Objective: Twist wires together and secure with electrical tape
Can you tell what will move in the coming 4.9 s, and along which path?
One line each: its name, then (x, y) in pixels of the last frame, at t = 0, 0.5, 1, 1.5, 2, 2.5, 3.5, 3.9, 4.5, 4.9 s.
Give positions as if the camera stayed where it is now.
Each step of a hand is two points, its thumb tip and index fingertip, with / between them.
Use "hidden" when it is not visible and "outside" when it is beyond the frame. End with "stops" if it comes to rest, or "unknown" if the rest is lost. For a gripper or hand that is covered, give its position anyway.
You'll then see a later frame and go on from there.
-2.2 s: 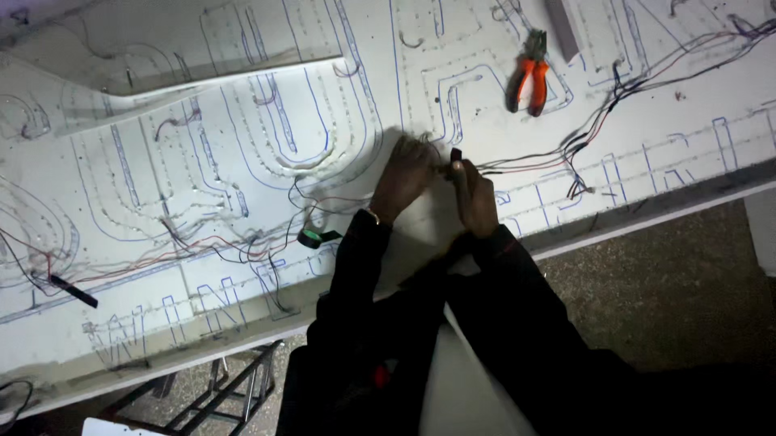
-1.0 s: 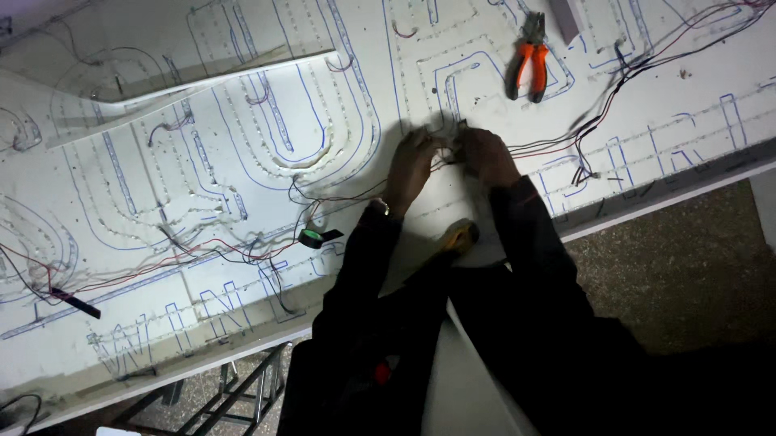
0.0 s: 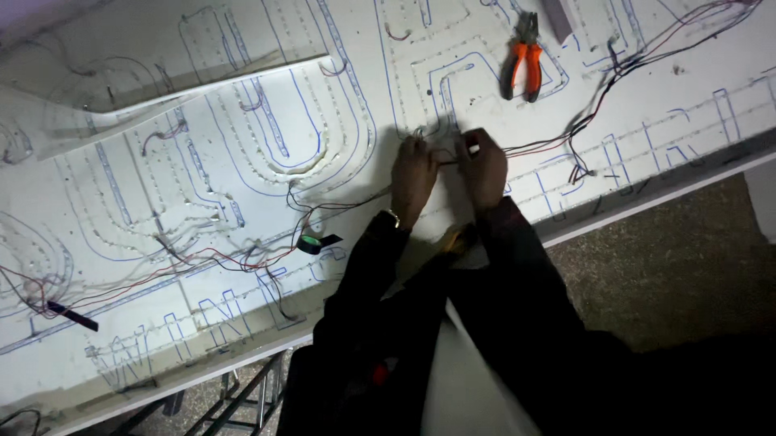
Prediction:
left hand: (433, 157)/(426, 149) (440, 149)/(438, 148) (441, 158)/(435, 138) (437, 156)/(438, 133) (433, 141)/(436, 147) (442, 165)/(433, 148) (434, 150)/(429, 142) (435, 158)/(431, 137) (436, 154)/(438, 147) (432, 160)/(440, 144)
right hand: (459, 142)/(464, 141) (454, 155)/(455, 157) (447, 158)/(445, 168) (444, 158)/(438, 157) (444, 151)/(440, 155) (445, 157)/(445, 169) (425, 171)/(430, 146) (438, 143)/(438, 146) (438, 129)/(438, 132) (438, 133)/(436, 129)

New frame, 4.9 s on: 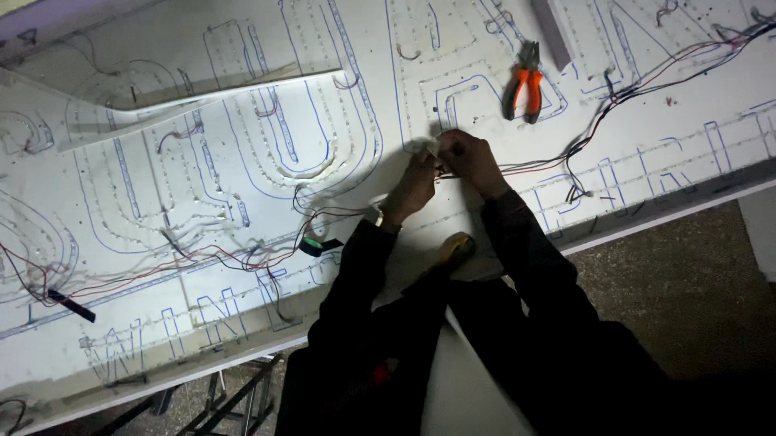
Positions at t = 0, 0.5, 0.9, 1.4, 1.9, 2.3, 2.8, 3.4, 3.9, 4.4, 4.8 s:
left hand: (434, 173)/(443, 158) (445, 166)/(456, 166) (434, 165)/(447, 165) (435, 169)/(442, 166) (444, 168)/(444, 161) (440, 161)/(442, 147) (440, 168)/(447, 154) (435, 161)/(437, 165) (441, 159)/(447, 155) (444, 165)/(449, 157) (448, 163)/(445, 155)
right hand: (441, 146)/(440, 143) (443, 167)/(438, 155) (438, 171)/(443, 164) (440, 168)/(447, 160) (446, 151)/(451, 154) (450, 147)/(452, 150) (458, 146)/(460, 149) (448, 169)/(447, 161) (451, 166)/(449, 163) (456, 149)/(454, 150) (452, 155)/(455, 155)

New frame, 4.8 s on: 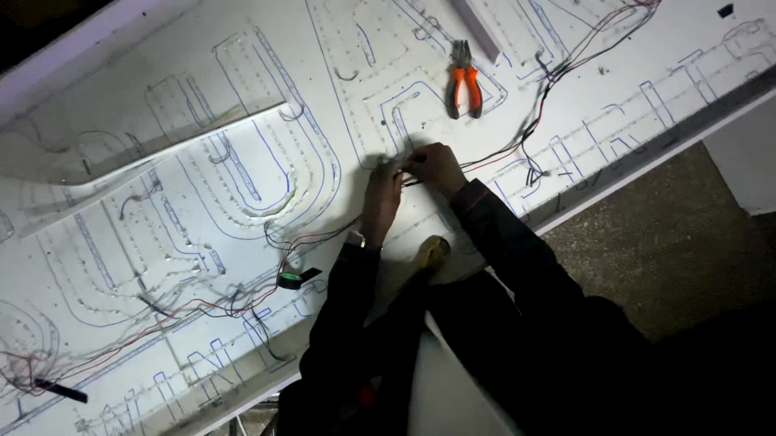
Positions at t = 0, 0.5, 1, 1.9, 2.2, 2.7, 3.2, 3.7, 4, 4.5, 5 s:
right hand: (406, 163)/(410, 161) (401, 162)/(406, 158) (406, 168)/(406, 168) (393, 176)/(396, 166) (399, 172)/(401, 169) (402, 171)/(401, 167) (413, 166)/(414, 167) (401, 168)/(399, 159) (407, 164)/(409, 160) (404, 167)/(408, 162) (399, 182)/(399, 173)

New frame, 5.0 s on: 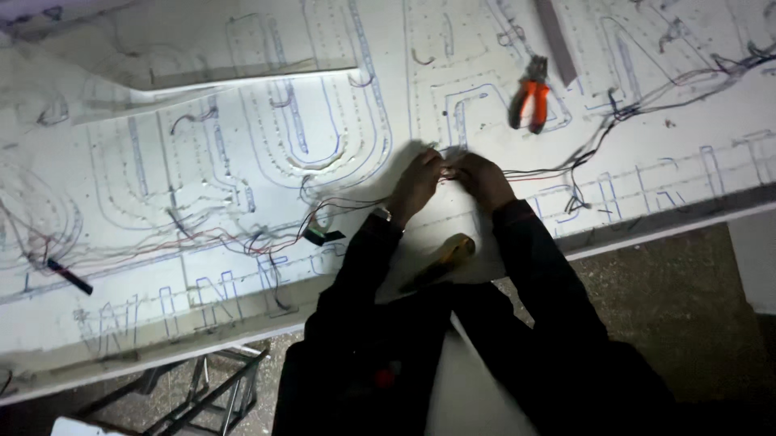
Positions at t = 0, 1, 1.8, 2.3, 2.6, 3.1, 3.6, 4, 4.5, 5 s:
black electrical tape roll with green core: (315, 236) (316, 246) (334, 251) (298, 255) (298, 255) (300, 252) (307, 239) (317, 228) (317, 229) (333, 232)
red and black wire bundle: (446, 176) (419, 172) stops
long black tape strip: hidden hidden hidden (346, 238) (356, 229) (375, 225) (380, 218) (385, 212) (388, 211) (397, 210)
left hand: (445, 167)/(451, 163) (326, 252)/(321, 244) (323, 261)/(332, 260) (321, 253)/(292, 270) (314, 259)/(310, 254) (309, 259)/(308, 259) (307, 245)/(319, 238) (326, 228)/(328, 227) (332, 227)/(326, 228) (342, 231)/(336, 232)
right hand: (448, 172)/(450, 164) (345, 235)/(347, 216) (361, 234)/(360, 235) (382, 222)/(379, 223) (404, 206)/(402, 215) (448, 199)/(441, 201) (456, 193)/(458, 199) (456, 201)/(456, 198) (450, 196)/(476, 193) (423, 206)/(458, 191)

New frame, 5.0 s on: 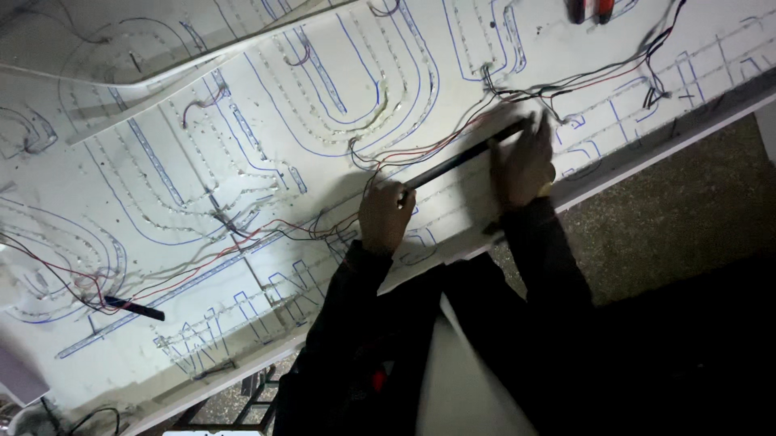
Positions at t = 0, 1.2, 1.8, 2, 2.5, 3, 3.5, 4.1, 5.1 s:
black electrical tape roll with green core: (401, 196) (367, 200) (357, 219) (365, 216) (373, 209) (365, 220) stops
yellow utility knife: (511, 203) (511, 203) (511, 203) (511, 203) (511, 203) (533, 183) (545, 148) (569, 148) (508, 176)
long black tape strip: (467, 155) (455, 161) (450, 163) (454, 164) (454, 163) (443, 175) (441, 173) stops
left hand: (414, 193)/(405, 195) (373, 209)/(369, 197) (375, 219)/(368, 209) (383, 213)/(371, 210) (389, 209)/(378, 201) (471, 184)/(462, 162) (486, 182)/(476, 150) (487, 173)/(476, 146) (450, 195)/(442, 174)
right hand: (491, 143)/(532, 117) (395, 230)/(402, 182) (391, 235)/(397, 184) (376, 253)/(378, 198) (483, 207)/(472, 189) (522, 195)/(519, 180) (521, 175)/(525, 171) (530, 182)/(533, 178) (481, 191)/(488, 189)

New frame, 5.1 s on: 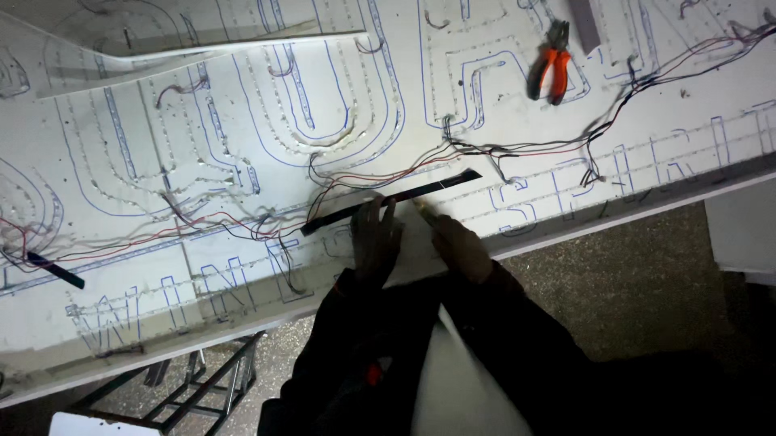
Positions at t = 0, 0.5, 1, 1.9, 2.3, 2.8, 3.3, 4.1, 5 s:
yellow utility knife: (428, 214) (414, 220) (376, 227) (369, 238) (333, 236) (332, 237) (343, 242) (335, 236) (348, 248)
left hand: (398, 225)/(393, 204) (388, 234)/(367, 220) (376, 252)/(366, 252) (348, 241)/(338, 213) (323, 231)/(313, 221) (313, 231)/(313, 223) (309, 223)/(318, 229) (315, 232)/(307, 227) (316, 230)/(299, 231)
right hand: (428, 227)/(437, 228) (427, 244)/(433, 235) (389, 239)/(400, 240) (398, 253)/(404, 244) (361, 250)/(366, 243) (357, 247)/(359, 238) (364, 251)/(370, 244) (357, 248)/(360, 241) (372, 266)/(375, 249)

